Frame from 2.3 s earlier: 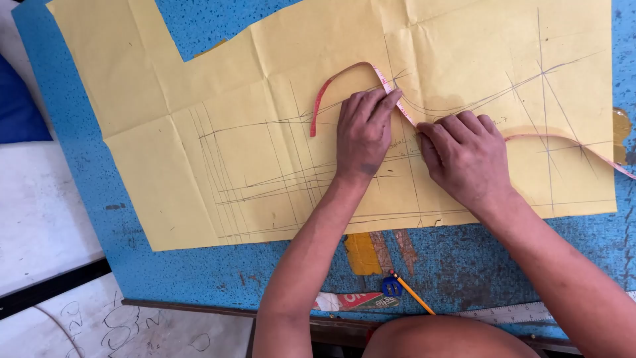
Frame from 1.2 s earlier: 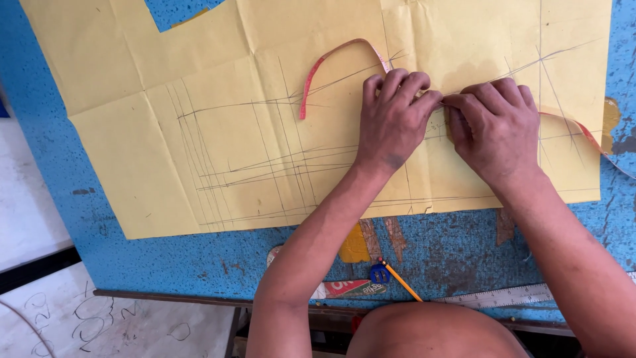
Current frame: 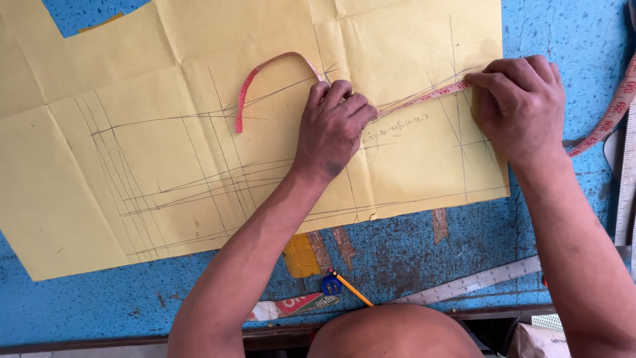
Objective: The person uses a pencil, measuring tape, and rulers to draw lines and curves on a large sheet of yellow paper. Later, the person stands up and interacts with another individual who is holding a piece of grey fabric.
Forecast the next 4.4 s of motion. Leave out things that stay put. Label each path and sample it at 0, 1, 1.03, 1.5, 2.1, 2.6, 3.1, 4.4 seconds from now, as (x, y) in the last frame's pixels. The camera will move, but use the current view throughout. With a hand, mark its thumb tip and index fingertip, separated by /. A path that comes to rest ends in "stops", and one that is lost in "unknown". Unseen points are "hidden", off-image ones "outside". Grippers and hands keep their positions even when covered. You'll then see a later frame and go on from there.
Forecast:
pink measuring tape: (427, 96) (406, 180) (408, 180) (416, 184) (411, 180) (412, 180) (414, 178) (498, 212)
yellow pencil: (353, 289) (374, 282) (390, 281) (420, 149) (440, 148) (443, 149) (448, 146) (586, 331)
left hand: (355, 106)/(369, 113) (374, 202)/(366, 187) (375, 203)/(367, 187) (381, 226)/(375, 200) (381, 216)/(374, 200) (381, 215)/(373, 200) (377, 214)/(372, 201) (396, 112)/(415, 105)
right hand: (485, 72)/(469, 78) (390, 292)/(388, 282) (400, 277)/(396, 271) (417, 131)/(400, 106) (419, 127)/(407, 121) (426, 126)/(415, 122) (435, 119)/(425, 115) (564, 283)/(566, 279)

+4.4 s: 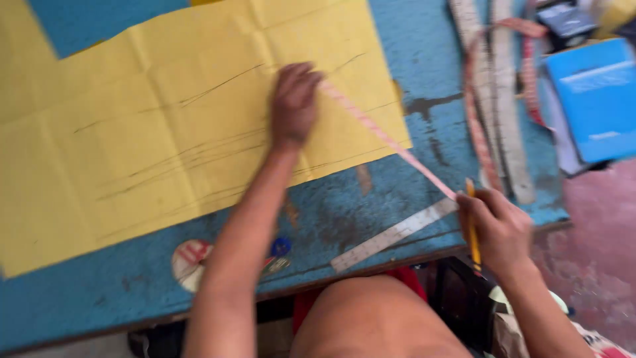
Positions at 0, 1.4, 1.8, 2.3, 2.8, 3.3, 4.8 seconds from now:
pink measuring tape: (397, 148) (394, 163) (398, 165) (402, 167) stops
yellow pencil: (473, 227) (409, 116) (409, 118) (408, 121) (408, 121) (409, 121) (427, 115)
left hand: (310, 82)/(321, 74) (363, 115)/(338, 77) (368, 120)/(338, 80) stops
right hand: (463, 203)/(462, 197) (389, 106)/(387, 93) (387, 107)/(382, 101) (386, 112)/(379, 108) (385, 113)/(380, 109) (386, 112)/(380, 110) (406, 103)/(398, 99)

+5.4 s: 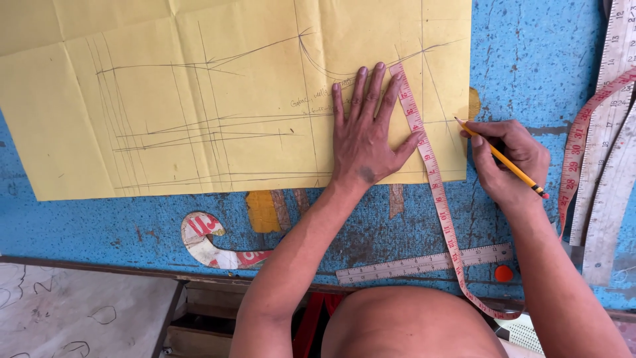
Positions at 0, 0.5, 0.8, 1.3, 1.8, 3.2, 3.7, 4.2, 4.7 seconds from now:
pink measuring tape: (443, 214) (456, 210) (451, 212) (455, 210) (456, 210) (458, 213) (459, 215) (446, 218) (445, 217)
yellow pencil: (501, 158) (504, 159) (503, 158) (502, 159) (501, 159) (490, 156) (484, 162) (509, 165) (508, 166)
left hand: (422, 131)/(396, 73) (443, 125)/(418, 66) (434, 132)/(409, 72) (440, 129)/(414, 69) (442, 130)/(415, 68) (446, 130)/(415, 67) (447, 129)/(416, 65) (425, 135)/(394, 75) (424, 138)/(393, 76)
right hand: (477, 134)/(470, 126) (480, 133)/(474, 125) (480, 134)/(472, 124) (477, 135)/(472, 126) (477, 135)/(471, 126) (463, 132)/(464, 136) (457, 134)/(474, 162) (488, 136)/(479, 135) (486, 136)/(485, 127)

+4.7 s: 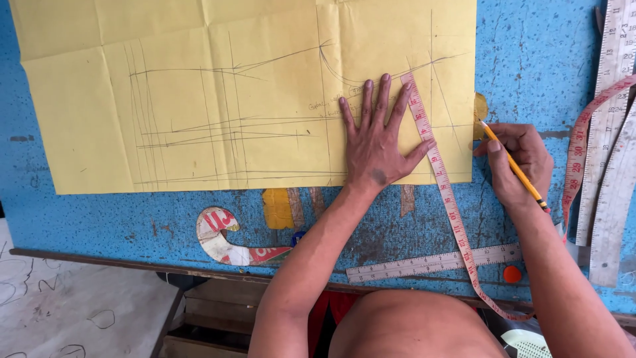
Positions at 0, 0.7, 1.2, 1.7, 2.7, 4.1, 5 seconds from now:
pink measuring tape: (453, 216) (454, 218) (454, 216) (446, 226) (386, 236) (390, 265) (390, 265)
yellow pencil: (514, 166) (481, 164) (478, 165) (485, 197) (437, 249) (415, 291) (418, 222)
short steel ruler: (437, 263) (437, 263) (437, 263) (437, 263) (437, 263) (360, 165) (361, 165)
left hand: (433, 141)/(406, 83) (432, 141)/(406, 85) (433, 141)/(406, 86) (422, 151)/(397, 94) (329, 203)/(326, 184) (308, 170)/(316, 164) (308, 168)/(318, 162)
right hand: (492, 138)/(491, 131) (453, 143)/(451, 136) (453, 149)/(447, 142) (467, 171)/(461, 164) (420, 232)/(415, 222) (404, 277)/(403, 258) (413, 210)/(416, 193)

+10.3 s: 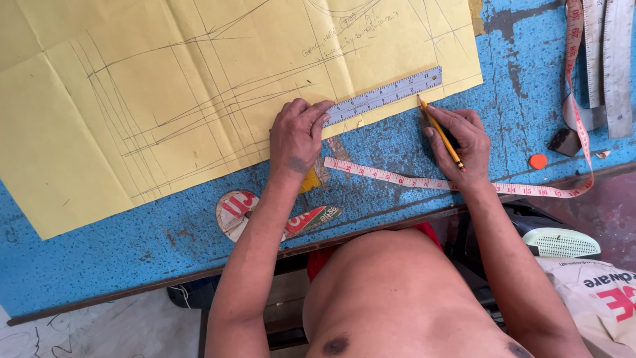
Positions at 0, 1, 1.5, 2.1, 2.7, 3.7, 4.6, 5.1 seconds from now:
yellow pencil: (441, 132) (439, 133) (437, 133) (449, 146) (528, 181) outside outside (497, 23)
short steel ruler: (375, 98) (374, 99) (374, 99) (373, 100) (315, 105) (224, 102) stops
metal French curve: hidden hidden hidden hidden hidden outside outside (449, 69)
left hand: (325, 115)/(333, 107) (325, 116)/(331, 108) (325, 115)/(332, 107) (325, 116)/(332, 108) (269, 132)/(274, 117) (420, 195)/(429, 174) (520, 134)/(521, 105) (441, 139)/(440, 113)
right hand: (429, 127)/(428, 108) (428, 128)/(427, 109) (426, 128)/(424, 110) (431, 131)/(427, 123) (507, 168)/(505, 157) (619, 100)/outside outside (467, 42)/(467, 29)

